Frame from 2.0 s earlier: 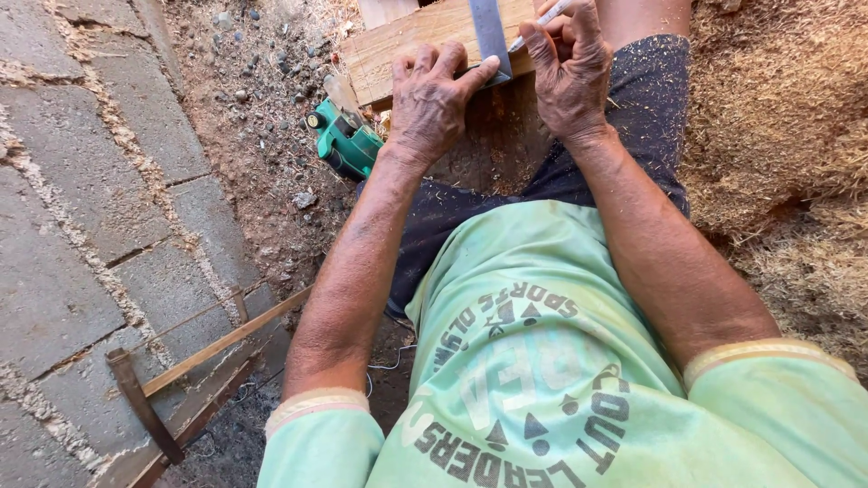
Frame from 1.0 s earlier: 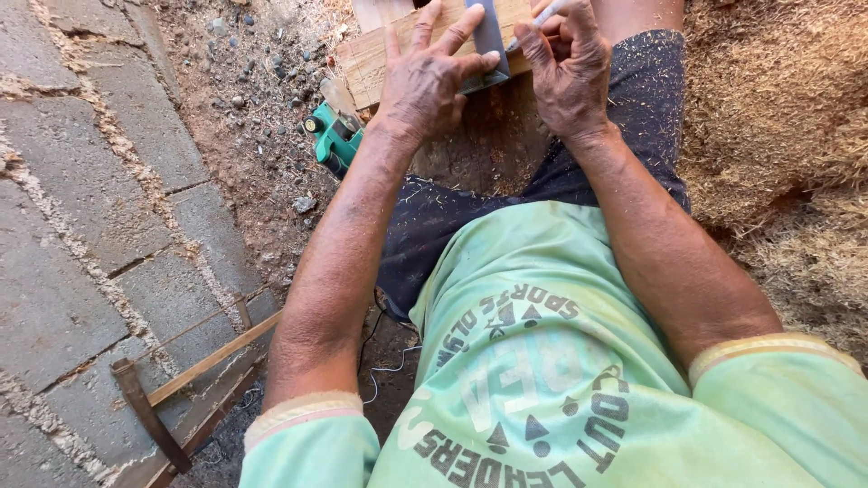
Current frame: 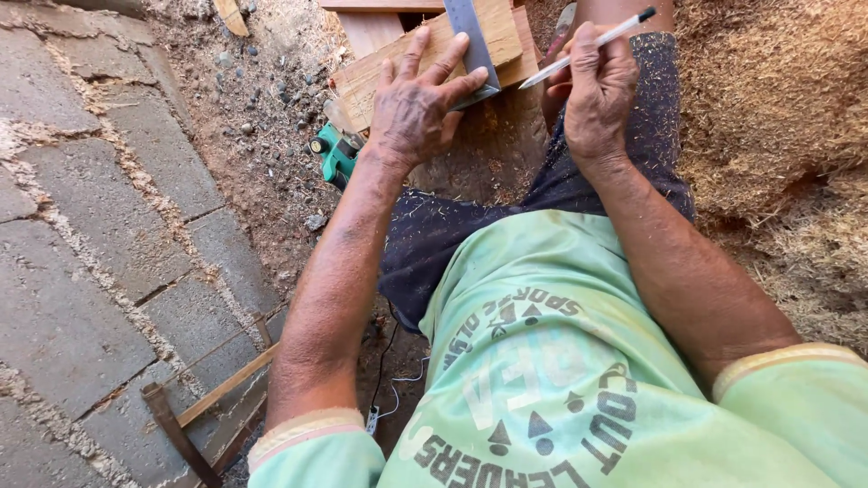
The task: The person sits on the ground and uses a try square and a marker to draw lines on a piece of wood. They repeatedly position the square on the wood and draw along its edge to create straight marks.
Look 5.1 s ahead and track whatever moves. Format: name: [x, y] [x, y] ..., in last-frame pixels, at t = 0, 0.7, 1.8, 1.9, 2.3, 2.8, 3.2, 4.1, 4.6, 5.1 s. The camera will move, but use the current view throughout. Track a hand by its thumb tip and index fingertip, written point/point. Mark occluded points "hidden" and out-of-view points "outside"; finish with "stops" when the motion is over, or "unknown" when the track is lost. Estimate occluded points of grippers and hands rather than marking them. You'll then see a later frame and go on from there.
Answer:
metal try square: [465, 24] [457, 16] [456, 30] [456, 31] [457, 31] [459, 32] [463, 34] [469, 37] stops
white marker with black cap: [587, 47] [543, 30] [500, 26] [502, 27] [500, 30] [504, 31] [544, 106] [574, 70] [561, 62] [571, 50]
left hand: [450, 117]/[485, 73] [440, 113]/[479, 67] [443, 133]/[478, 59] [443, 133]/[478, 58] [446, 125]/[470, 55] [444, 124]/[472, 57] [448, 126]/[472, 55] [452, 115]/[472, 78] [458, 113]/[481, 75] [458, 115]/[480, 75]
right hand: [587, 33]/[573, 45] [527, 24]/[523, 20] [487, 26]/[486, 8] [487, 28]/[485, 10] [487, 30]/[484, 14] [492, 34]/[492, 33] [530, 103]/[532, 103] [578, 49]/[556, 69] [532, 75]/[527, 76] [552, 60]/[533, 65]

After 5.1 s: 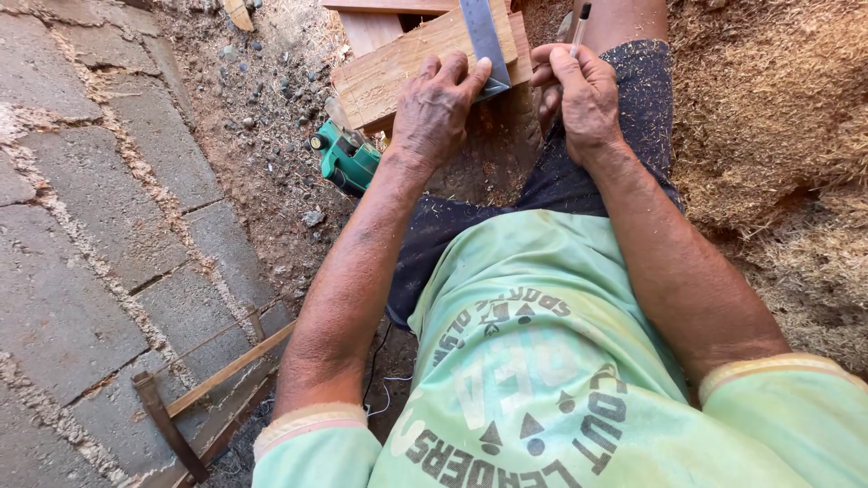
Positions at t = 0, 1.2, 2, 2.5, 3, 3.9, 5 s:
metal try square: [479, 24] [471, 21] [476, 19] [289, 124] [297, 106] [318, 193] [325, 263]
white marker with black cap: [576, 41] [519, 14] [553, 102] [562, 16] [538, 61] [510, 48] [339, 274]
light brown wooden block: [425, 65] [425, 65] [425, 65] [425, 65] [426, 91] [466, 88] [468, 78]
left hand: [460, 101]/[485, 62] [455, 114]/[485, 54] [459, 123]/[488, 56] [352, 137]/[346, 153] [352, 135]/[349, 149] [330, 195]/[338, 182] [302, 297]/[297, 291]
right hand: [558, 50]/[538, 55] [500, 7]/outside [540, 95]/[534, 101] [544, 29]/[534, 40] [514, 67]/[506, 48] [471, 97]/[509, 40] [393, 242]/[390, 232]

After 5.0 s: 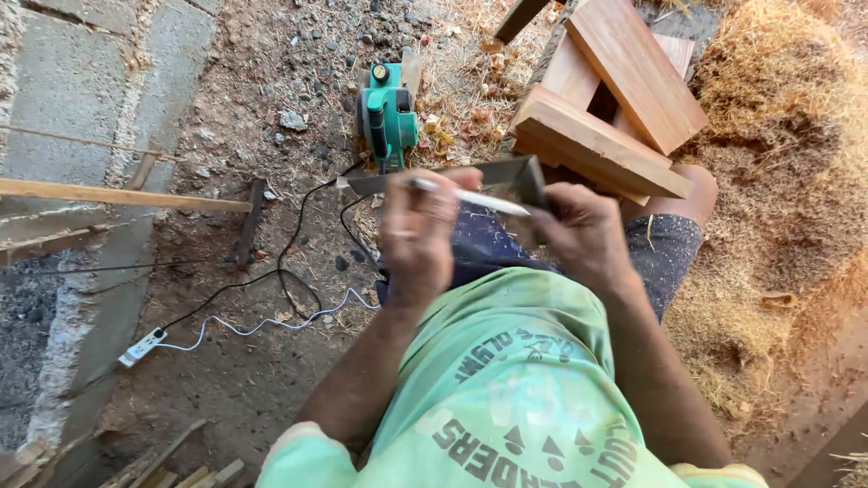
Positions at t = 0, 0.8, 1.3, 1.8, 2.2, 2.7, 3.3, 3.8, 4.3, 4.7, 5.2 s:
metal try square: [468, 176] [535, 138] [533, 139] [530, 143] [527, 143] [531, 147] [519, 160] [520, 163] [521, 157] [554, 131] [641, 145]
white marker with black cap: [471, 198] [462, 209] [460, 207] [458, 211] [456, 211] [445, 208] [499, 105] [508, 114] [478, 118] [515, 173] [587, 184]
left hand: [447, 190]/[444, 180] [503, 215]/[499, 160] [500, 215]/[496, 160] [501, 220]/[493, 161] [497, 210]/[491, 162] [503, 205]/[481, 163] [510, 106]/[511, 87] [523, 107]/[523, 98] [486, 123]/[486, 130] [533, 174]/[537, 149] [596, 201]/[601, 146]
right hand: [527, 211]/[526, 201] [562, 162]/[567, 101] [563, 147]/[553, 114] [566, 144]/[553, 115] [567, 146]/[552, 118] [568, 148]/[552, 118] [563, 146]/[547, 116] [565, 146]/[548, 114] [565, 150]/[548, 115] [579, 148]/[608, 86] [599, 206]/[620, 181]

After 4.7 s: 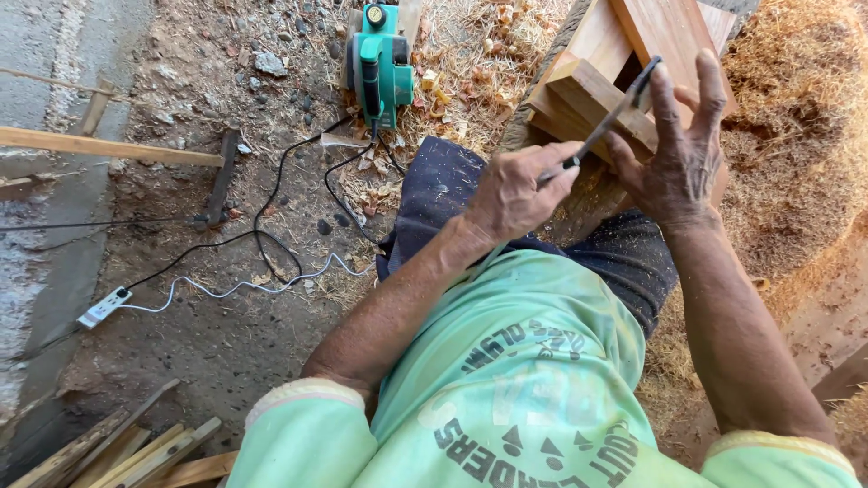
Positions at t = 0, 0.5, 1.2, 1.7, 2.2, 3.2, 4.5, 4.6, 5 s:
metal try square: [604, 129] [698, 155] [670, 151] [678, 169] [727, 203] [653, 168] [657, 165] [656, 166] [663, 168]
white marker with black cap: [553, 171] [632, 190] [786, 239] [684, 201] [742, 234] [676, 165] [681, 163] [679, 163] [700, 158]
light brown wooden block: [624, 119] [624, 119] [624, 119] [624, 119] [623, 98] [654, 94] [657, 96] stops
left hand: [573, 174]/[581, 147] [638, 209]/[655, 152] [634, 201]/[645, 137] [664, 216]/[654, 170] [577, 74]/[617, 52] [638, 94]/[705, 107] [646, 89]/[703, 101] [646, 89]/[704, 103] [638, 93]/[702, 97]
right hand: [611, 143]/[663, 81] [641, 216]/[667, 190] [815, 250]/[817, 241] [674, 184]/[663, 171] [729, 213]/[722, 200] [665, 157]/[647, 153] [674, 157]/[672, 127] [674, 158]/[667, 130] [691, 155]/[674, 130]

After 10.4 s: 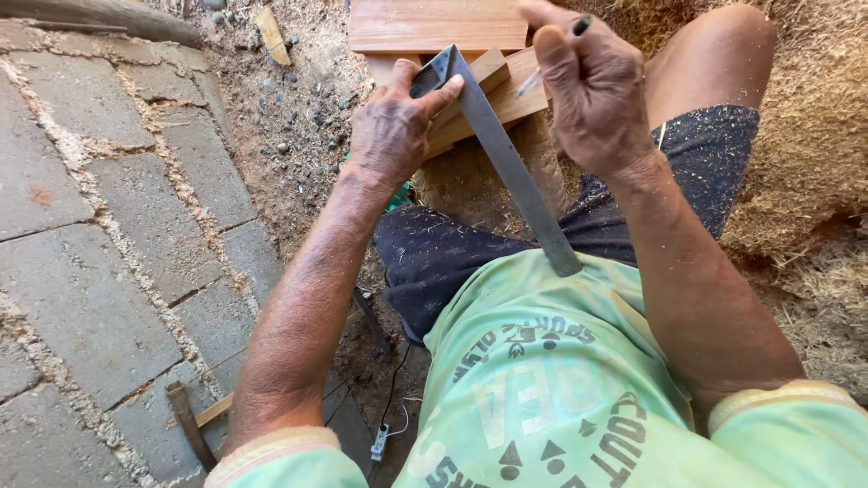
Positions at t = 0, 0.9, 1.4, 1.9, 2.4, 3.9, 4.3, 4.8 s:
metal try square: [496, 138] [498, 141] [501, 141] [499, 137] [504, 132] [508, 136] [499, 127] [538, 38]
white marker with black cap: [553, 57] [520, 126] [548, 122] [533, 127] [539, 123] [573, 127] [530, 109] hidden
light brown wooden block: [448, 96] [447, 100] [451, 98] [443, 94] [445, 95] [447, 98] [445, 95] [367, 135]
left hand: [425, 114]/[461, 82] [428, 127]/[466, 87] [429, 117]/[464, 85] [425, 116]/[461, 74] [420, 114]/[465, 71] [430, 126]/[470, 71] [415, 120]/[452, 83] [358, 120]/[346, 86]
right hand: [554, 41]/[530, 27] [506, 129]/[503, 109] [531, 122]/[543, 133] [506, 137]/[499, 131] [510, 132]/[504, 128] [543, 113]/[554, 119] [514, 122]/[515, 139] [548, 38]/[541, 58]

